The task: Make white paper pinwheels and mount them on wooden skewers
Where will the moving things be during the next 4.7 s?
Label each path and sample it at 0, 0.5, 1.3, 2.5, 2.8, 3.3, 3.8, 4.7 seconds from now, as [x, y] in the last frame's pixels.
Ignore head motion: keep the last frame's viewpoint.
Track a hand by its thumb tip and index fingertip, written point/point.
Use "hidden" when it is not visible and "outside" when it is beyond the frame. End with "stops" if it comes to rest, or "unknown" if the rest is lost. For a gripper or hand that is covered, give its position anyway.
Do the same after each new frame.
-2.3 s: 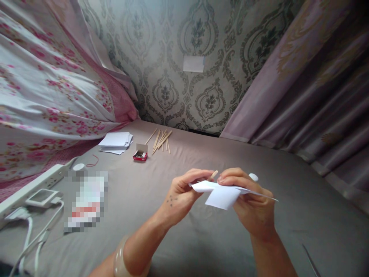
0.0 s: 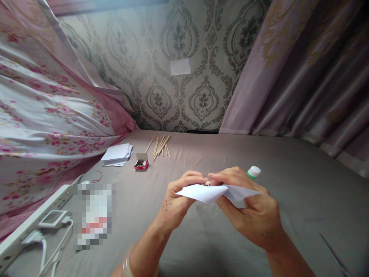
white paper pinwheel: [217, 193] [214, 198] [208, 170] [210, 167] [200, 159] [201, 158] [208, 163] [219, 144]
wooden skewer: [208, 184] [206, 188] hidden [200, 194] [194, 189] [195, 188] [199, 188] [211, 170]
left hand: [205, 194]/[207, 184] [203, 196]/[207, 188] [205, 182]/[203, 169] [208, 184]/[205, 179] [199, 178]/[196, 173] [199, 182]/[196, 175] [204, 190]/[203, 182] [215, 175]/[215, 167]
right hand: [215, 191]/[209, 183] [215, 196]/[205, 189] [208, 175]/[206, 171] [233, 158]/[230, 160] [209, 183]/[211, 192] [226, 164]/[225, 163] [222, 165]/[218, 165] [245, 156]/[236, 145]

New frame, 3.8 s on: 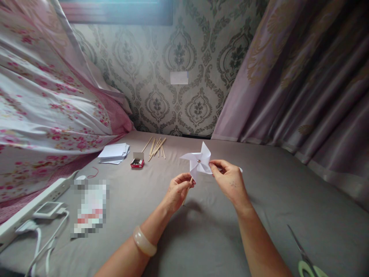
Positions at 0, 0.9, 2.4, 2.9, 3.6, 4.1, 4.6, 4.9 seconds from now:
white paper pinwheel: [199, 161] [208, 146] [207, 151] [208, 150] [206, 151] [208, 151] [210, 151] [197, 147]
wooden skewer: [190, 182] [201, 168] [200, 172] [201, 171] [200, 172] [201, 172] [202, 172] [196, 170]
left hand: [194, 184]/[193, 177] [204, 171]/[204, 166] [201, 178]/[204, 175] [202, 179]/[205, 176] [202, 179]/[205, 176] [202, 179]/[205, 177] [203, 180]/[205, 178] [199, 175]/[200, 172]
right hand: [210, 163]/[207, 164] [228, 156]/[222, 147] [223, 167]/[219, 155] [221, 175]/[216, 165] [218, 179]/[210, 178] [219, 175]/[212, 175] [213, 181]/[202, 180] [202, 185]/[204, 193]

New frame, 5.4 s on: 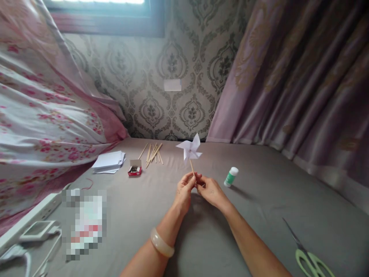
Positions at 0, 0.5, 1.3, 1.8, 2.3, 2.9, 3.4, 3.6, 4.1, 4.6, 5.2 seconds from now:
white paper pinwheel: [191, 148] [239, 124] [261, 155] [260, 157] stops
wooden skewer: [193, 171] [232, 150] [269, 170] [268, 170] [268, 171] stops
green and white glue stick: [231, 177] [231, 177] [231, 177] [231, 177] [231, 177] [231, 177] [231, 177] [231, 177] [231, 177] [234, 178] [185, 197]
left hand: [197, 176]/[196, 174] [196, 175]/[195, 173] [190, 178]/[192, 175] [189, 178]/[191, 175] [190, 178]/[191, 175] [191, 178]/[192, 176] [191, 179]/[192, 176] [191, 179]/[192, 176] [191, 179]/[192, 176] [192, 180]/[192, 180] [177, 179]/[176, 178]
right hand: [196, 184]/[192, 183] [228, 165]/[227, 167] [269, 178]/[274, 177] [269, 175]/[274, 173] unknown

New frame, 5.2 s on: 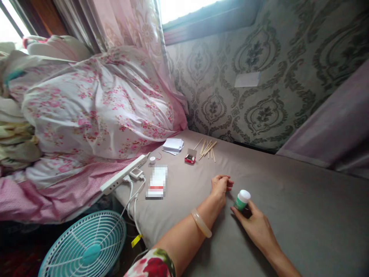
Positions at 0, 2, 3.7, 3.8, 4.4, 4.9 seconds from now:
green and white glue stick: [242, 201] [241, 204] [203, 157] [205, 160] stops
white paper square: [174, 143] [172, 143] [221, 177] [244, 194] [333, 230] [268, 188]
left hand: [229, 179]/[229, 178] [168, 144]/[162, 142] [220, 184]/[212, 181] [240, 198]/[231, 192] [329, 245]/[306, 237] [267, 197]/[256, 199]
right hand: [233, 206]/[237, 205] [232, 209]/[236, 205] [230, 176]/[221, 182] [266, 197]/[246, 207] outside outside

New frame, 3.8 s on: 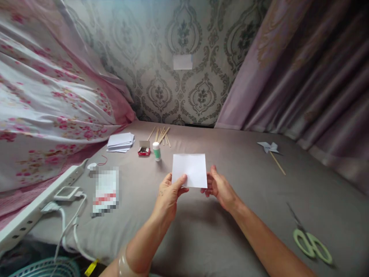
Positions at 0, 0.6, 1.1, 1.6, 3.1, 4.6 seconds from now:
white paper square: [190, 170] [241, 171] [207, 158] [196, 153] [206, 154] [206, 153]
green-handled scissors: [304, 234] [304, 234] [299, 232] [226, 185] [219, 196] [220, 194]
left hand: [188, 174]/[183, 172] [241, 181]/[232, 182] [209, 165]/[203, 169] [201, 160]/[195, 166] [209, 164]/[207, 170] [210, 164]/[207, 170]
right hand: [207, 165]/[197, 179] [256, 197]/[249, 201] [297, 237]/[308, 249] [222, 184]/[222, 196] [211, 198]/[218, 212] [211, 197]/[221, 210]

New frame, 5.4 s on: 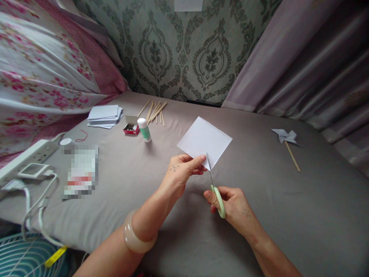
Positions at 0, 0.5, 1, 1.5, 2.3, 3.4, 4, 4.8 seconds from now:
green-handled scissors: [214, 189] [213, 188] [215, 187] [214, 186] [241, 175] [215, 190] [216, 190] [216, 186]
left hand: [210, 156]/[204, 164] [210, 156]/[204, 164] [212, 158]/[207, 164] [212, 158]/[207, 164] [200, 157]/[199, 154] [205, 153]/[198, 159] [209, 156]/[201, 161] [214, 159]/[207, 166]
right hand: [201, 192]/[213, 207] [201, 191]/[213, 208] [201, 190]/[212, 205] [201, 190]/[212, 205] [230, 170]/[221, 179] [203, 192]/[209, 211] [203, 191]/[210, 208] [203, 186]/[212, 205]

